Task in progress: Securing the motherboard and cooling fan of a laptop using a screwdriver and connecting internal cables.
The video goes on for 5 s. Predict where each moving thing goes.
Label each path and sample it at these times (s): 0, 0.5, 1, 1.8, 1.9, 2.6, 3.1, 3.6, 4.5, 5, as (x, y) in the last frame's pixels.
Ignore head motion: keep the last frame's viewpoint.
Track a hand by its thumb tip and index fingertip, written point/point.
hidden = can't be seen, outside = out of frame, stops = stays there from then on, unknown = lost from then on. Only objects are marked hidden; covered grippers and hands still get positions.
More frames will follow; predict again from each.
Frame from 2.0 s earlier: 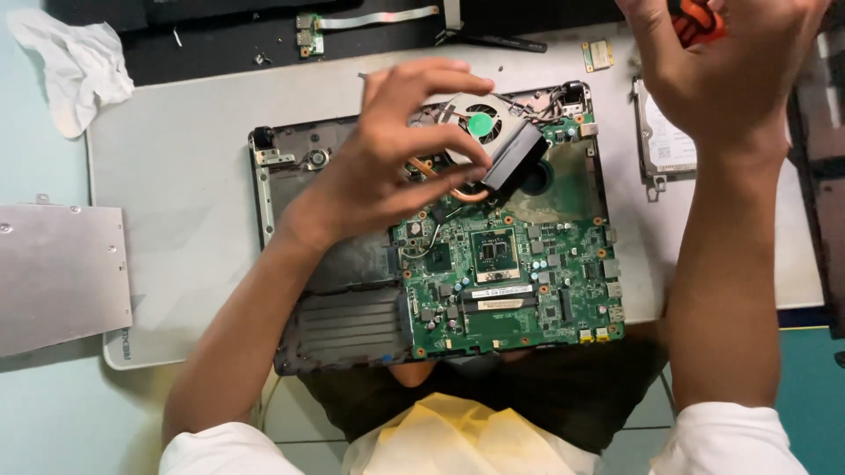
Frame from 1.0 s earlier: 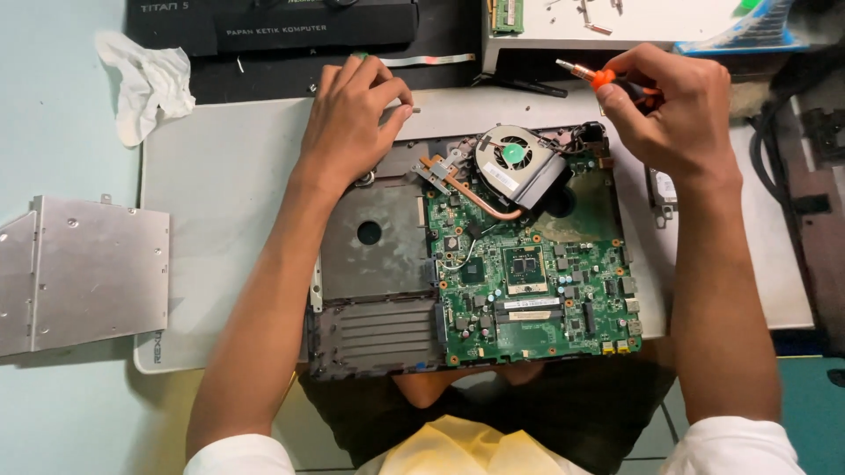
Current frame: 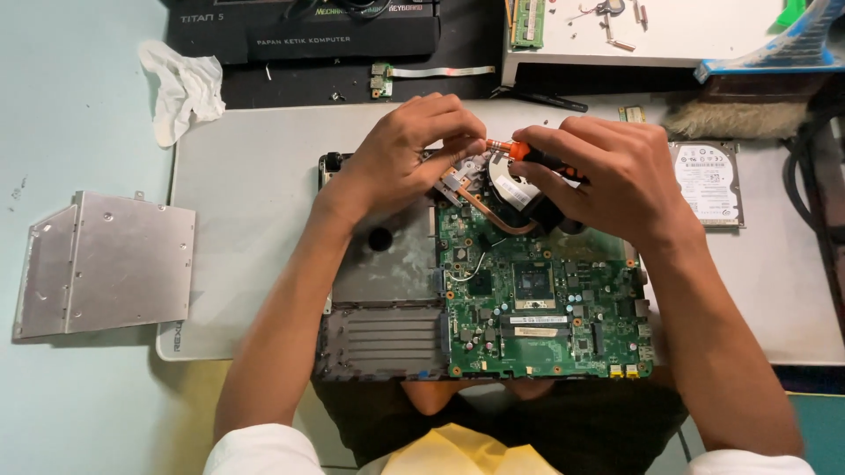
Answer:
orange and black screwdriver: (543, 157) (588, 138) (597, 130) (619, 115) (624, 112) (661, 97) (678, 77) (679, 89) (620, 146) (589, 175)
cooling fan with copper heat pipe: (510, 185) (510, 185) (510, 185) (510, 185) (510, 185) (510, 185) (510, 185) (510, 185) (527, 193) (536, 188)
left hand: (483, 142)/(482, 150) (411, 92)/(408, 100) (427, 116)/(432, 112) (417, 106)/(411, 108) (410, 109)/(412, 109) (405, 105)/(396, 111) (405, 91)/(405, 93) (431, 102)/(424, 106) (465, 168)/(450, 169) (468, 177)/(450, 177)
right hand: (523, 159)/(526, 143) (553, 139)/(561, 111) (566, 125)/(569, 99) (584, 108)/(595, 85) (591, 103)/(601, 81) (629, 92)/(638, 66) (672, 84)/(672, 68) (649, 66)/(662, 88) (514, 252)/(544, 137) (547, 249)/(556, 145)

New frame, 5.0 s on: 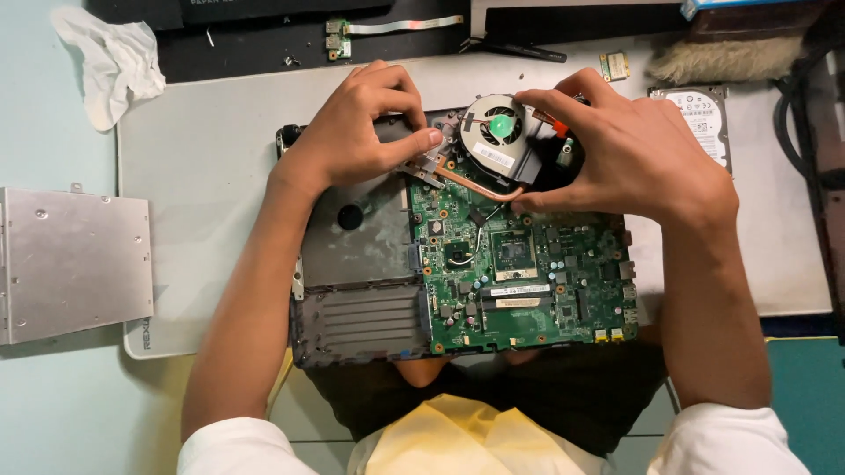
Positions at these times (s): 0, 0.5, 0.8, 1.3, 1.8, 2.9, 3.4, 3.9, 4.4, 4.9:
orange and black screwdriver: (560, 129) (608, 116) (624, 120) (654, 160) (657, 167) (658, 167) (657, 169) (659, 171) (654, 171) (666, 176)
cooling fan with copper heat pipe: (498, 145) (509, 133) (515, 140) (536, 185) (538, 187) (539, 188) (545, 190) (543, 189) (544, 189) (550, 190)
left hand: (434, 140)/(416, 141) (451, 159)/(439, 146) (459, 154)/(444, 150) (481, 250)/(469, 210) (485, 250)/(471, 217) (489, 244)/(475, 210) (489, 280)/(482, 209) (488, 242)/(479, 206) stops
right hand: (520, 211)/(525, 99) (560, 188)/(549, 91) (572, 194)/(557, 94) (610, 234)/(585, 149) (613, 234)/(592, 156) (617, 231)/(594, 154) (606, 227)/(594, 154) (601, 222)/(603, 164) (603, 222)/(597, 167) (610, 223)/(609, 166)

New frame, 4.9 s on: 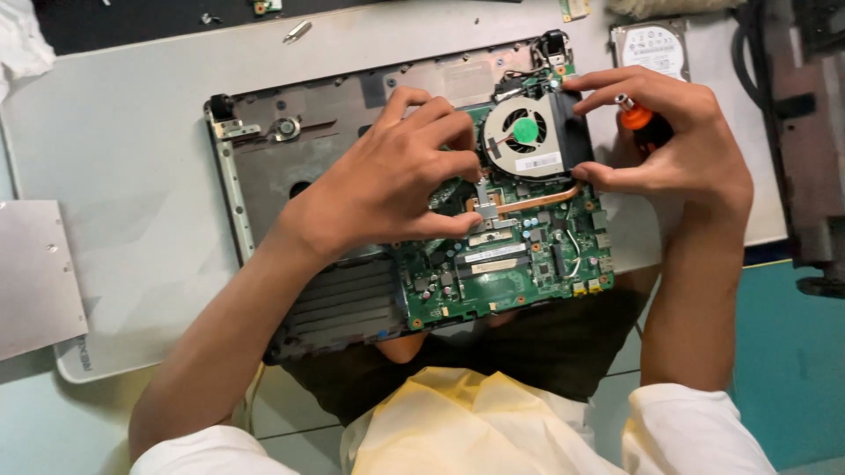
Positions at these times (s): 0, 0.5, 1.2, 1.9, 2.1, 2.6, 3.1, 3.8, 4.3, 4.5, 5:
orange and black screwdriver: (643, 124) (670, 133) (654, 259) (629, 229) (636, 227) (657, 157) outside outside outside (486, 11) (455, 42)
cooling fan with copper heat pipe: (527, 149) (530, 148) (529, 157) (523, 155) (526, 154) (512, 153) (516, 145) (486, 147) stops
silver screwdriver bit: (296, 30) (296, 30) (296, 30) (296, 30) (296, 30) (296, 30) (296, 30) (296, 30) (290, 41) (290, 39) (383, 55)
left hand: (474, 212)/(457, 178) (471, 211)/(456, 179) (472, 211)/(461, 178) (476, 228)/(506, 171) (476, 229)/(507, 172) (484, 221)/(509, 155) (489, 217)/(508, 151) (252, 20)/(249, 21) (285, 42)/(274, 43) (293, 42)/(286, 40) (373, 59)/(367, 49)
right hand: (589, 178)/(586, 119) (611, 155)/(610, 105) (622, 243)/(617, 220) (596, 234)/(586, 174) (597, 234)/(595, 168) (637, 169)/(642, 121) outside outside outside (478, 25)/outside (457, 59)/(430, 27)

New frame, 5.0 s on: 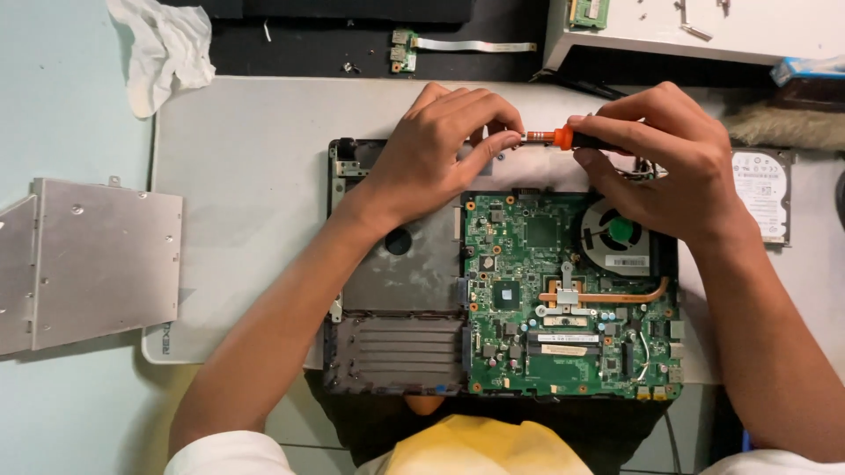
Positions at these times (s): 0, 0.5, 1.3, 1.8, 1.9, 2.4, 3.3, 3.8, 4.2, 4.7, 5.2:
orange and black screwdriver: (590, 140) (594, 140) (826, 89) (784, 33) (784, 27) (731, 49) (736, 58) (772, 42) (716, 52) (694, 37) (684, 39)
silver screwdriver bit: (520, 137) (524, 136) hidden hidden hidden (662, 8) (657, 4) outside (648, 1) outside outside
left hand: (518, 143)/(515, 133) (531, 150)/(529, 130) (467, 78)/(469, 75) outside/(316, 21) outside/(279, 7) (317, 50)/(322, 53) (340, 55)/(338, 58) (339, 52)/(338, 48) (335, 46)/(337, 41) (411, 63)/(409, 66) (427, 83)/(424, 86)
right hand: (584, 153)/(573, 123) (579, 156)/(580, 127) outside/(822, 65) (813, 43)/(792, 33) (806, 44)/(792, 20) (757, 49)/(740, 37) (724, 58)/(740, 32) (764, 44)/(774, 26) (697, 47)/(718, 24) (677, 36)/(698, 13) (666, 37)/(686, 14)

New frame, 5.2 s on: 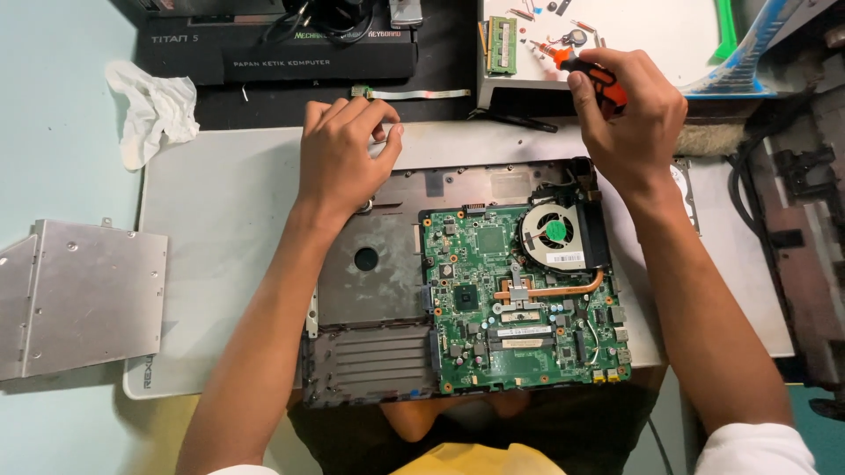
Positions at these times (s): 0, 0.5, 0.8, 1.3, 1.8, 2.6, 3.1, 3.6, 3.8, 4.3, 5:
orange and black screwdriver: (589, 74) (595, 76) (587, 100) (598, 76) (603, 79) (543, 139) (535, 150) (541, 150) (539, 150) (519, 163) (656, 153)
silver screwdriver bit: (536, 44) (539, 47) (526, 81) (537, 45) (536, 51) (471, 145) (464, 160) (468, 156) (467, 158) (456, 160) (555, 218)
tiny screw: hidden hidden hidden (529, 42) (527, 48) (462, 146) (457, 162) (460, 158) (459, 160) hidden hidden
left hand: (394, 124)/(393, 126) (396, 127)/(397, 133) (436, 148)/(436, 144) (437, 156)/(437, 156) (439, 151)/(439, 151) (460, 159)/(459, 152) (458, 167)/(456, 163) (457, 163)/(457, 158) (456, 164)/(456, 160) (450, 163)/(448, 160) (459, 146)/(470, 123)
right hand: (576, 74)/(586, 56) (581, 75)/(590, 57) (574, 99)/(582, 80) (580, 70)/(590, 56) (586, 78)/(596, 61) (537, 141)/(534, 125) (521, 159)/(521, 142) (527, 158)/(526, 141) (525, 160)/(525, 142) (510, 175)/(502, 162) (665, 135)/(675, 150)

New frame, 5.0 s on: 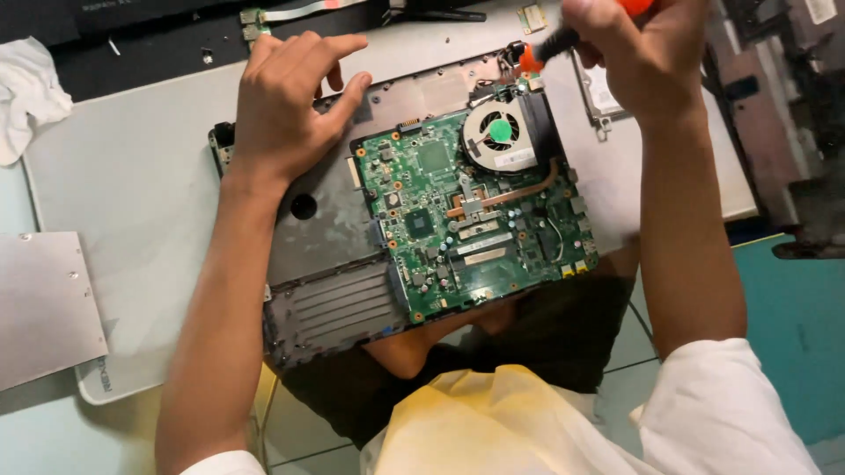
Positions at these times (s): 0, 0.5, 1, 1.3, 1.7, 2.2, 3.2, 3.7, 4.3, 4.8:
orange and black screwdriver: (573, 32) (644, 117) (636, 127) (630, 128) (613, 126) (596, 108) (605, 115) (592, 108) stops
silver screwdriver bit: (483, 130) (570, 161) (573, 167) (570, 168) (568, 167) hidden hidden hidden hidden hidden
left hand: (363, 72)/(365, 39) (355, 70)/(359, 67) (348, 66)/(354, 64) (349, 65)/(354, 63) (354, 71)/(357, 67) (575, 179)/(571, 124) (578, 164)/(576, 144) (582, 162)/(578, 139) (572, 165)/(572, 147) (580, 165)/(578, 130)
right hand: (577, 8)/(592, 24) (624, 118)/(636, 100) (616, 127)/(629, 115) (606, 129)/(625, 114) (598, 146)/(615, 104) (575, 121)/(625, 108) (554, 119)/(636, 101) (572, 122)/(608, 83) (559, 131)/(602, 78) (576, 100)/(615, 100)

